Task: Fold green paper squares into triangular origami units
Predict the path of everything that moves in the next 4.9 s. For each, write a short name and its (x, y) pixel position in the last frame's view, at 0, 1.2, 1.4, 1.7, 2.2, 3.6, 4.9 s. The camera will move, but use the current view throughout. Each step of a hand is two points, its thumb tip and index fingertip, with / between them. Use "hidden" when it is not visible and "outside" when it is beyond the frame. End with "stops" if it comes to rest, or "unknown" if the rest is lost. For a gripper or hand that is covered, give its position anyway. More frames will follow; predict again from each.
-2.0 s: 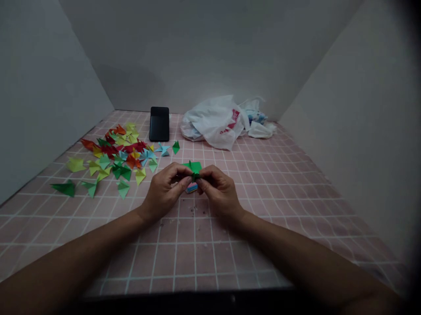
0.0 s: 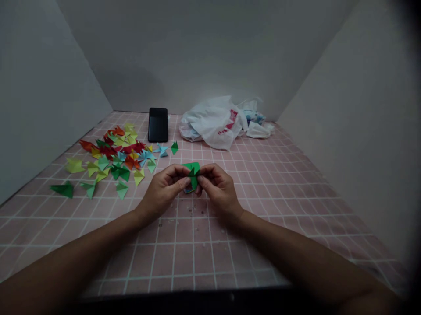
left hand: (192, 179)/(189, 175) (193, 181)/(191, 176) (193, 181)/(190, 178) (190, 182)/(189, 185) (193, 184)/(187, 176) (195, 180)/(187, 183) (196, 185)/(192, 181)

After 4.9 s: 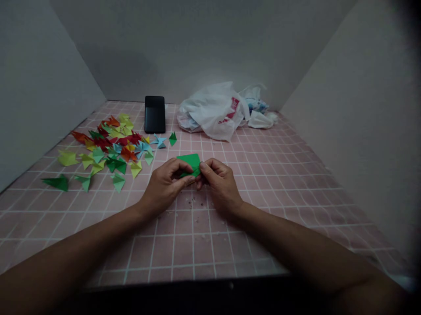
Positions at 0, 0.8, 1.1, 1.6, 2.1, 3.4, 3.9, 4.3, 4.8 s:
left hand: (195, 176)/(191, 173) (192, 174)/(188, 177) (192, 174)/(187, 177) (191, 174)/(186, 178) (192, 175)/(186, 178) (194, 177)/(184, 168) (188, 164)/(184, 161) (192, 163)/(187, 173) (184, 158)/(182, 167)
right hand: (199, 162)/(202, 174) (198, 163)/(201, 175) (197, 163)/(201, 175) (196, 163)/(200, 175) (196, 164)/(198, 177) (191, 169)/(196, 177) (192, 166)/(199, 172) (193, 166)/(199, 171) (196, 163)/(200, 169)

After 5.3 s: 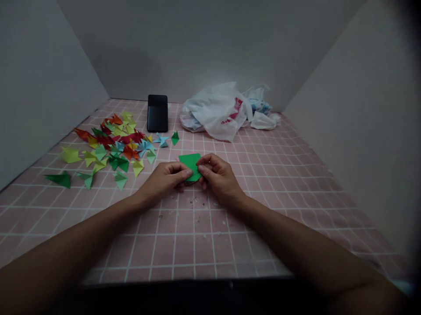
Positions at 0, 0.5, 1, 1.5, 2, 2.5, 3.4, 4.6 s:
left hand: (195, 172)/(188, 179) (192, 163)/(185, 174) (195, 171)/(189, 176) stops
right hand: (196, 166)/(199, 165) (194, 169)/(199, 177) (194, 169)/(200, 175) (191, 170)/(199, 177) (194, 167)/(199, 176) (194, 170)/(201, 170) (196, 174)/(193, 181) (194, 173)/(195, 183)

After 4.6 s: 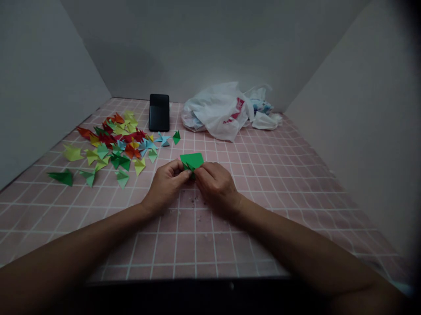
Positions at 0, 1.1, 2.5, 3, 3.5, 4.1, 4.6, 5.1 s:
left hand: (196, 171)/(194, 173) (192, 164)/(184, 173) (188, 155)/(186, 165) (188, 153)/(190, 166) (189, 160)/(182, 173) (195, 164)/(187, 174) (188, 157)/(180, 169) (198, 168)/(189, 174)
right hand: (196, 172)/(197, 182) (191, 174)/(194, 179) (187, 177)/(195, 185) (187, 178)/(195, 186) (188, 176)/(192, 183) (186, 173)/(192, 184) (190, 168)/(190, 181) (193, 167)/(197, 179)

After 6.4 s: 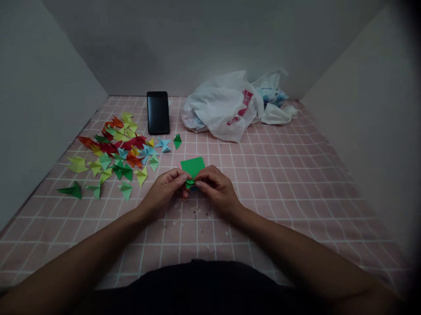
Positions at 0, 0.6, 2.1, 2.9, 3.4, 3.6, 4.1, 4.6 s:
left hand: (192, 176)/(189, 180) (201, 191)/(195, 180) (192, 183)/(188, 180) (193, 187)/(196, 184) (190, 180)/(190, 182) (190, 182)/(192, 181) (191, 182)/(193, 184) (193, 184)/(189, 188)
right hand: (195, 182)/(195, 184) (196, 185)/(198, 190) (194, 183)/(198, 187) (198, 180)/(202, 186) (199, 181)/(201, 172) (196, 183)/(199, 179) (196, 184)/(196, 186) (195, 185)/(202, 184)

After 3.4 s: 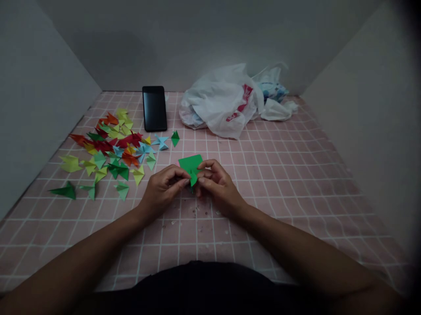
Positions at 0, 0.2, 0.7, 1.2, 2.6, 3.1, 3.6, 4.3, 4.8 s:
right hand: (197, 179)/(200, 170) (195, 182)/(198, 178) (195, 183)/(195, 185) (194, 183)/(201, 183) (196, 183)/(197, 185) (199, 178)/(199, 189) stops

